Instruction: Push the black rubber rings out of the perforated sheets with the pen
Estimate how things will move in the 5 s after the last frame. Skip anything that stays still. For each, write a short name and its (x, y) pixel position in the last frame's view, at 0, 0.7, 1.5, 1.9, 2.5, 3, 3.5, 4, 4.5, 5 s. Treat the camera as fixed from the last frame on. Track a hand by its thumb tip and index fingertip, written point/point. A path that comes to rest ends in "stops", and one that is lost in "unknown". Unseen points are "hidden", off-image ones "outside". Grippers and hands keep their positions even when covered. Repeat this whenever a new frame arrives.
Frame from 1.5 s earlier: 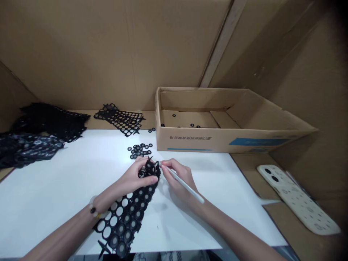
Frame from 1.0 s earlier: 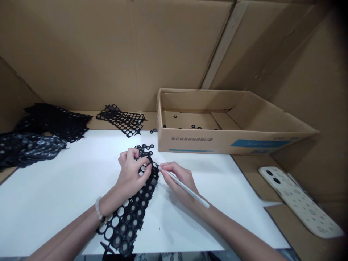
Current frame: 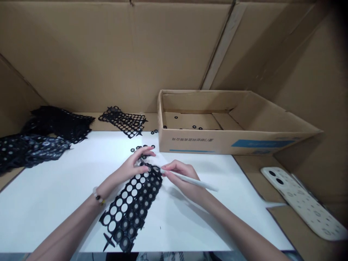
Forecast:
white pen: (190, 180) (192, 182) (187, 179) (186, 181) (183, 183) (184, 187) (184, 187) (188, 180) (190, 179) (193, 180)
left hand: (149, 165)/(152, 149) (156, 167)/(151, 170) (156, 166)/(154, 170) (155, 168)/(154, 173) (155, 165)/(154, 166) (150, 162)/(145, 154) (152, 164)/(151, 168) (136, 150)/(135, 152) (156, 173)/(156, 161) (155, 164)/(150, 166)
right hand: (165, 172)/(164, 173) (168, 169)/(166, 170) (166, 168)/(164, 169) (165, 168)/(162, 172) (166, 167)/(163, 169) (165, 169)/(163, 171) (165, 171)/(162, 173) (169, 165)/(167, 170) (168, 169)/(166, 172) (170, 167)/(169, 169)

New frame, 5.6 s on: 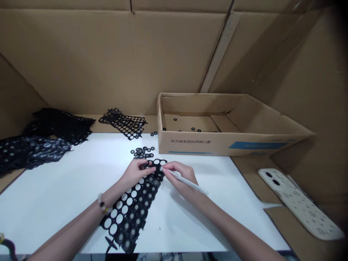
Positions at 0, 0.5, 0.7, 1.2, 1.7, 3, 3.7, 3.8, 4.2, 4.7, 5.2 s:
white pen: (186, 181) (183, 181) (180, 183) (183, 180) (188, 174) (187, 181) (186, 182) stops
black perforated rubber sheet: (133, 205) (133, 206) (134, 206) (133, 203) (135, 197) (134, 202) stops
left hand: (156, 169)/(150, 171) (155, 168)/(150, 172) (157, 169)/(152, 173) (149, 162)/(143, 154) (136, 150)/(135, 157) (156, 168)/(148, 174) (156, 168)/(153, 169) (155, 168)/(154, 170) (157, 169)/(153, 174) (157, 168)/(154, 165) (153, 166)/(149, 173)

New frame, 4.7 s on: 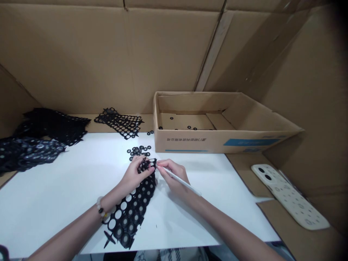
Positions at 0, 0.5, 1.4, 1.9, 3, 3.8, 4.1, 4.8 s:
white pen: (179, 180) (179, 181) (187, 173) (185, 179) (181, 177) (178, 177) (177, 178) (183, 172)
black perforated rubber sheet: (132, 203) (131, 202) (137, 195) (137, 194) (137, 196) (139, 196) (138, 196) (140, 190)
left hand: (153, 167)/(150, 164) (149, 165)/(146, 172) (149, 172)/(148, 145) (150, 165)/(147, 165) (152, 168)/(146, 171) (155, 169)/(153, 168) (153, 168)/(151, 167) (135, 153)/(136, 157)
right hand: (160, 167)/(158, 169) (159, 168)/(158, 171) (164, 167)/(163, 168) (163, 168)/(161, 170) (160, 168)/(161, 171) (162, 164)/(161, 170) (158, 168)/(158, 170) (164, 162)/(165, 168)

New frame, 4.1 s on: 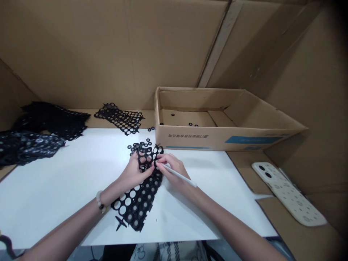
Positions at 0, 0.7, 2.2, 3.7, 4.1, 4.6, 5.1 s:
white pen: (178, 174) (183, 168) (187, 174) (182, 178) (184, 176) (186, 173) (181, 179)
left hand: (154, 164)/(152, 163) (136, 148)/(137, 153) (154, 163)/(147, 165) (154, 163)/(148, 166) (154, 161)/(148, 161) (141, 160)/(125, 155) (149, 164)/(147, 170)
right hand: (159, 163)/(159, 166) (165, 158)/(166, 164) (163, 162)/(165, 166) (162, 162)/(162, 166) (163, 162)/(163, 166) (164, 160)/(164, 165) (157, 168)/(157, 172)

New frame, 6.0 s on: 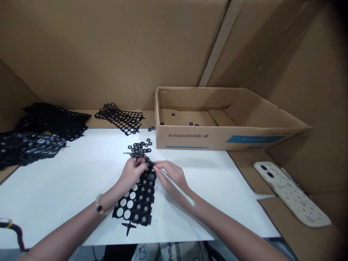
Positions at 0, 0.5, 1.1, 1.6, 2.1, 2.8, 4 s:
white pen: (176, 186) (168, 175) (169, 185) (166, 192) (169, 193) (168, 177) (167, 194)
black perforated rubber sheet: (138, 194) (142, 187) (147, 192) (146, 192) (146, 192) (148, 189) (147, 188)
left hand: (146, 165)/(143, 170) (147, 185)/(151, 180) (147, 187)/(144, 189) (149, 180)/(146, 188) (151, 179)/(146, 187) (153, 166)/(153, 176) (134, 146)/(137, 142)
right hand: (157, 168)/(153, 171) (162, 168)/(154, 147) (161, 183)/(158, 184) (159, 178)/(158, 183) (160, 176)/(157, 182) (166, 170)/(158, 169) (169, 179)/(158, 183)

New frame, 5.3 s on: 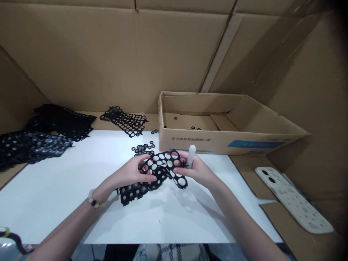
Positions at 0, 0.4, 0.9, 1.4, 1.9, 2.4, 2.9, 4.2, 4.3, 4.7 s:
white pen: (191, 156) (195, 151) (181, 161) (178, 163) (198, 167) (191, 179) (187, 178) (189, 180) (187, 179) (189, 188)
black perforated rubber sheet: (153, 174) (154, 170) (150, 175) (150, 178) (148, 179) (148, 179) (148, 180) (145, 178) (144, 177) (147, 180)
left hand: (156, 177)/(155, 165) (157, 171)/(154, 168) (152, 161)/(147, 152) (160, 171)/(157, 169) (158, 167)/(155, 168) (158, 167)/(155, 169) (159, 169)/(157, 172) (139, 149)/(136, 154) (139, 148)/(137, 151) (157, 176)/(153, 164)
right hand: (174, 171)/(169, 156) (183, 151)/(180, 143) (167, 170)/(169, 170) (166, 169)/(168, 167) (185, 157)/(174, 166) (170, 168)/(167, 169) (166, 168)/(164, 173) (170, 168)/(168, 172) (169, 168)/(168, 173) (167, 173)/(165, 176)

